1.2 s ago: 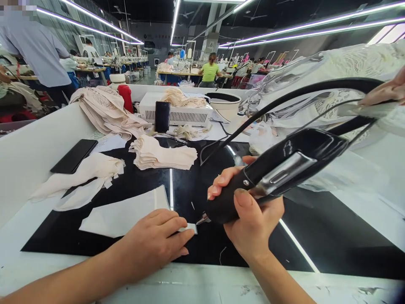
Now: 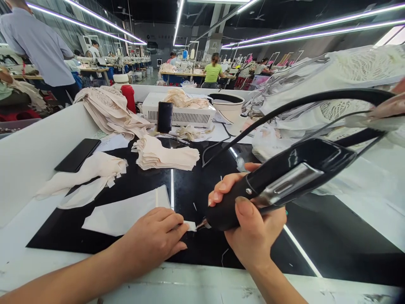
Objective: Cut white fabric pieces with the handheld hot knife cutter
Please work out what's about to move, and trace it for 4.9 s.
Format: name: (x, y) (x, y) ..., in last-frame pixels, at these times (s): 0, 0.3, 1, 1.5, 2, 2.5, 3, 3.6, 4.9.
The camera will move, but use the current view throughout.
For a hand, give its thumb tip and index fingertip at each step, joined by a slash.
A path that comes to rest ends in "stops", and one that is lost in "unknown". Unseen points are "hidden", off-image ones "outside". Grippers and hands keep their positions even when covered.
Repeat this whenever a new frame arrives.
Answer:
black handheld hot knife cutter: (282, 182) (281, 182) (253, 165) (253, 165) (262, 170) (263, 174) (261, 174) (239, 159) (239, 165)
white fabric piece: (139, 214) (137, 213) (137, 212) (137, 212) (136, 212) (137, 213) (138, 214) (151, 243) (147, 236)
left hand: (188, 244)/(187, 228) (180, 225)/(182, 227) (175, 218)/(177, 226) (175, 217)/(175, 227) (177, 217)/(176, 226) (177, 218)/(175, 226) (171, 205)/(175, 209) (155, 226)/(154, 237) (164, 186)/(163, 192)
right hand: (234, 190)/(246, 167) (234, 191)/(247, 169) (215, 174)/(230, 156) (212, 172)/(229, 156) (221, 179)/(235, 159) (219, 183)/(235, 162) (221, 181)/(236, 163) (210, 164)/(222, 164) (210, 168)/(225, 161)

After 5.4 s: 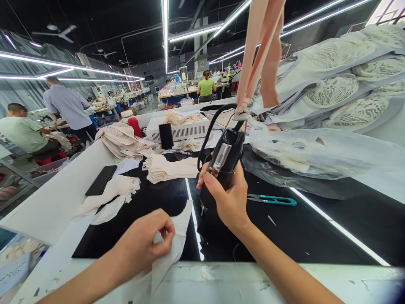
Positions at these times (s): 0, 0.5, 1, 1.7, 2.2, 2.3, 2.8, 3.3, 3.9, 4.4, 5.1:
black handheld hot knife cutter: (221, 165) (221, 165) (207, 166) (204, 166) (200, 168) (202, 167) (208, 163) (208, 167) (208, 172) (212, 173) (217, 170)
white fabric piece: (166, 249) (164, 247) (164, 247) (164, 251) (163, 251) (162, 250) (159, 251) (159, 252) (159, 253) (159, 253) (166, 238)
right hand: (200, 170)/(212, 165) (199, 170)/(212, 165) (186, 174)/(199, 171) (183, 176)/(195, 170) (179, 177)/(190, 170) (182, 175)/(193, 170) (187, 171)/(200, 167) (186, 174)/(197, 170) (184, 182)/(194, 173) (186, 183)/(197, 174) (190, 179)/(202, 173)

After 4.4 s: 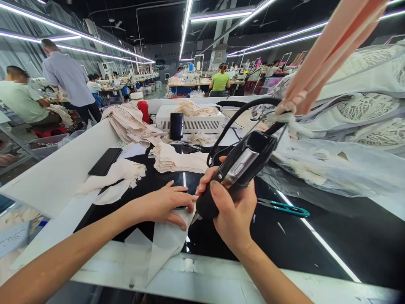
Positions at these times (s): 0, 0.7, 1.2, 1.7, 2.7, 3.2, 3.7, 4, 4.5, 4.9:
black handheld hot knife cutter: (238, 171) (247, 170) (255, 182) (277, 188) (216, 150) (221, 155) (238, 155) (235, 160) (224, 162) (225, 164)
white fabric piece: (163, 241) (173, 229) (168, 229) (168, 233) (165, 233) (165, 234) (169, 234) (168, 233) stops
left hand: (184, 228)/(192, 216) (160, 220)/(177, 230) (175, 202)/(186, 207) (175, 209)/(182, 211) (177, 212)/(186, 212) (177, 213)/(184, 213) (184, 211)/(186, 212) (183, 220)/(186, 221) (179, 222)/(187, 222) (179, 223)/(186, 223)
right hand: (206, 178)/(217, 170) (214, 174)/(225, 170) (223, 189)/(232, 175) (239, 195)/(246, 176) (191, 158)/(206, 149) (194, 162)/(209, 152) (205, 161)/(221, 152) (206, 166)/(220, 161) (196, 168)/(209, 165) (198, 171)/(211, 166)

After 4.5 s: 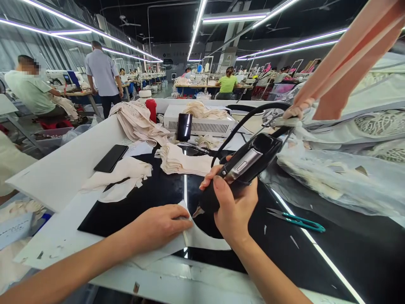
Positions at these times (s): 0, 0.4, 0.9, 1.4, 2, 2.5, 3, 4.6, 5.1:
black handheld hot knife cutter: (241, 170) (243, 171) (272, 179) (309, 203) (270, 188) (258, 185) (250, 183) (376, 168) (376, 168)
white fabric piece: (175, 236) (175, 236) (175, 236) (168, 228) (166, 228) (168, 230) (169, 225) (183, 236) (183, 241)
left hand: (184, 226)/(193, 227) (185, 227)/(192, 228) (185, 228)/(191, 228) (194, 241)/(199, 245) (192, 239)/(200, 243) (192, 241)/(199, 242) (194, 237)/(199, 237) (183, 227)/(176, 226) (194, 230)/(179, 227)
right hand: (210, 173)/(224, 171) (212, 177)/(226, 173) (230, 182)/(245, 177) (253, 203)/(268, 190) (227, 189)/(244, 185) (222, 184)/(235, 181) (221, 181)/(234, 173) unknown

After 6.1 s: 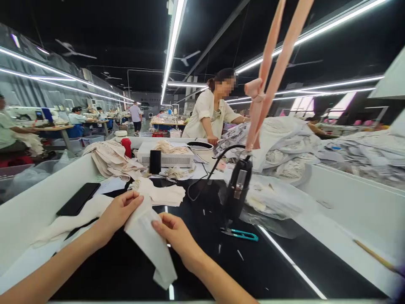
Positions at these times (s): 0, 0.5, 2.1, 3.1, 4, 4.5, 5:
white fabric piece: (149, 236) (157, 187) (157, 193) stops
white fabric piece: (79, 217) (79, 217) (79, 217) (80, 210) (95, 271) (100, 261) (95, 266)
left hand: (149, 198)/(141, 206) (149, 168)/(146, 172) (84, 208)/(83, 216) (96, 197)/(94, 195) (124, 236)/(121, 242) (128, 229)/(127, 234) (131, 222)/(124, 234)
right hand: (150, 221)/(152, 229) (170, 182)/(172, 182) (144, 242)/(136, 244) (134, 248)/(133, 255) (127, 232)/(126, 225) (125, 244)/(125, 236) (132, 261)/(138, 279)

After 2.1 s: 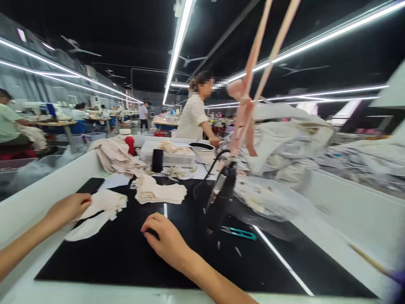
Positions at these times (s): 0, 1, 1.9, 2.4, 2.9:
white fabric piece: (101, 203) (92, 200) (114, 251) (119, 243) (114, 246)
left hand: (90, 201)/(90, 208) (102, 191)/(100, 189) (130, 227)/(126, 233) (134, 220)/(132, 226) (138, 214)/(129, 225)
right hand: (147, 235)/(140, 236) (138, 240)/(136, 246) (133, 223)/(130, 218) (132, 234)/(130, 228) (138, 250)/(143, 267)

